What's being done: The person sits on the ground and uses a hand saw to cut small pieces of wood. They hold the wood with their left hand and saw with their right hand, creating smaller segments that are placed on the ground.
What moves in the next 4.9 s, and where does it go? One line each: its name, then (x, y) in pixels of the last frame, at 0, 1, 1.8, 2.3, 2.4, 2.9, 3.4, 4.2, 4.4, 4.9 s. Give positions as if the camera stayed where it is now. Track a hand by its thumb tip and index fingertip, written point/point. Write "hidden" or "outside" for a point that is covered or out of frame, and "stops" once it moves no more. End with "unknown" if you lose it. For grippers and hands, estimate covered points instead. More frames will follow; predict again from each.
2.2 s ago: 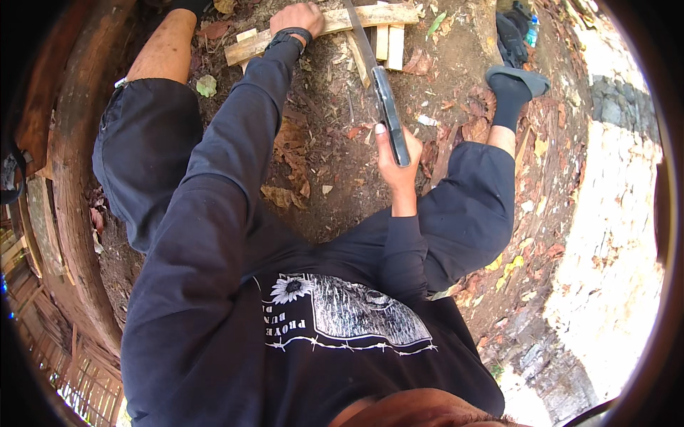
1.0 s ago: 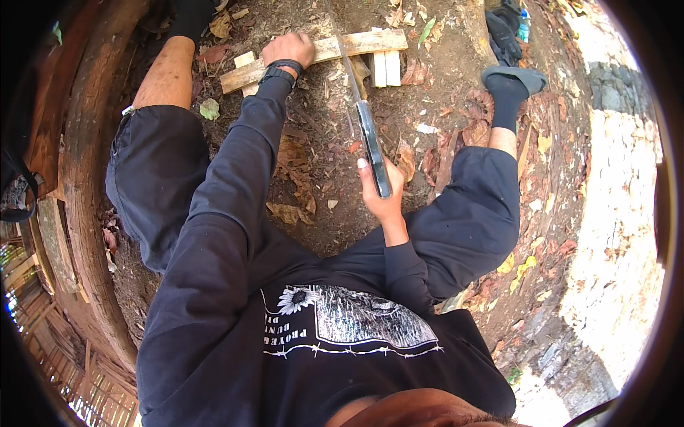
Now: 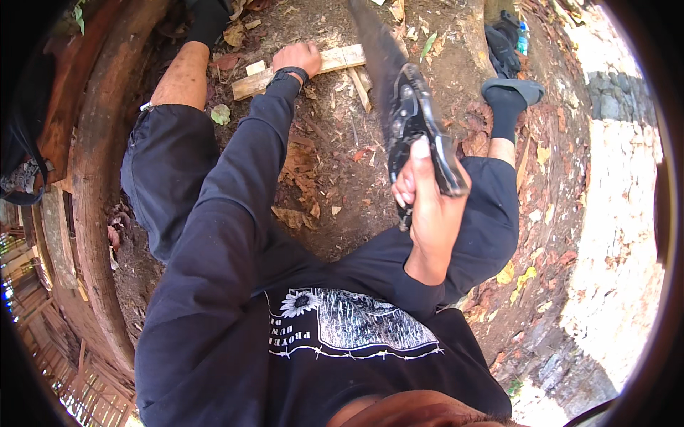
hand saw with black handle: (404, 96) (461, 127) (462, 127) (461, 123) (474, 126) (532, 56) (472, 83) stops
short pale wood piece: (381, 54) (381, 54) (381, 54) (381, 54) (401, 69) (404, 1) hidden (289, 30) (299, 25) (320, 18)
left hand: (316, 42)/(307, 56) (314, 46)/(305, 59) (315, 49)/(306, 62) (334, 57)/(336, 43) (352, 64)/(365, 45) (368, 34)/(369, 7) (350, 20)/outside (347, 1)/outside outside (345, 1)/outside
right hand: (416, 145)/(410, 151) (452, 178)/(449, 177) (455, 178)/(452, 179) (454, 181)/(451, 180) (468, 187)/(466, 186) (539, 115)/(533, 115) (480, 115)/(485, 122) (476, 111)/(480, 114) stops

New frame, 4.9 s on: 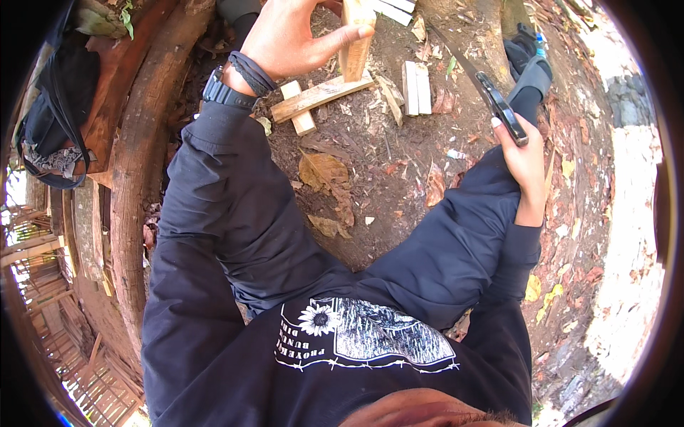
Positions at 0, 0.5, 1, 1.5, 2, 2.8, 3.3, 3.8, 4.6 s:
short pale wood piece: (356, 41) (361, 9) (335, 40) (334, 67) (353, 56) (387, 36) (387, 31) (363, 11) (381, 14)
left hand: (370, 25)/outside (359, 29)/outside outside (327, 45)/(320, 33) (328, 40)/(318, 49) (352, 59)/(346, 44) (365, 36)/(359, 25) (346, 9)/(335, 8) (330, 36)/(328, 28)

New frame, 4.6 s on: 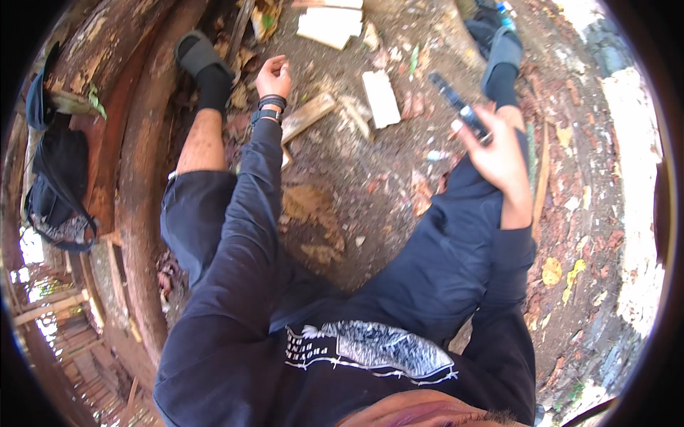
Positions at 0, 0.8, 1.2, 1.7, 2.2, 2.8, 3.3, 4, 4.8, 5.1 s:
hand saw with black handle: (448, 93) (447, 90) (445, 89) (449, 85) (454, 84) (464, 116) (467, 109) (467, 108) (466, 113) (464, 114)
long pale wood plank: (305, 116) (293, 117) (320, 91) (349, 102) (333, 106) (328, 114) stops
small pale wood block: (285, 157) (285, 157) (301, 117) (298, 103) (295, 123) stops
rough wood scrap with bark: (357, 116) (357, 116) (357, 116) (357, 116) (357, 116) (364, 119) (341, 129) (341, 168) (347, 228) (349, 235)
left hand: (290, 66)/(287, 58) (283, 145)/(262, 137) (307, 120)/(285, 112) (338, 117)/(319, 97) (344, 112)/(333, 91) (371, 127)/(365, 118) (338, 145)/(338, 145) (339, 195)/(340, 196) (345, 244)/(342, 244) (350, 256)/(349, 253)
right hand: (459, 123)/(466, 114) (459, 125)/(465, 116) (457, 126)/(462, 117) (465, 119)/(472, 125) (477, 127)/(481, 125) (478, 164)/(476, 160) (479, 157)/(478, 157) (478, 160)/(478, 159) (477, 163)/(478, 161) (476, 162)/(478, 165)

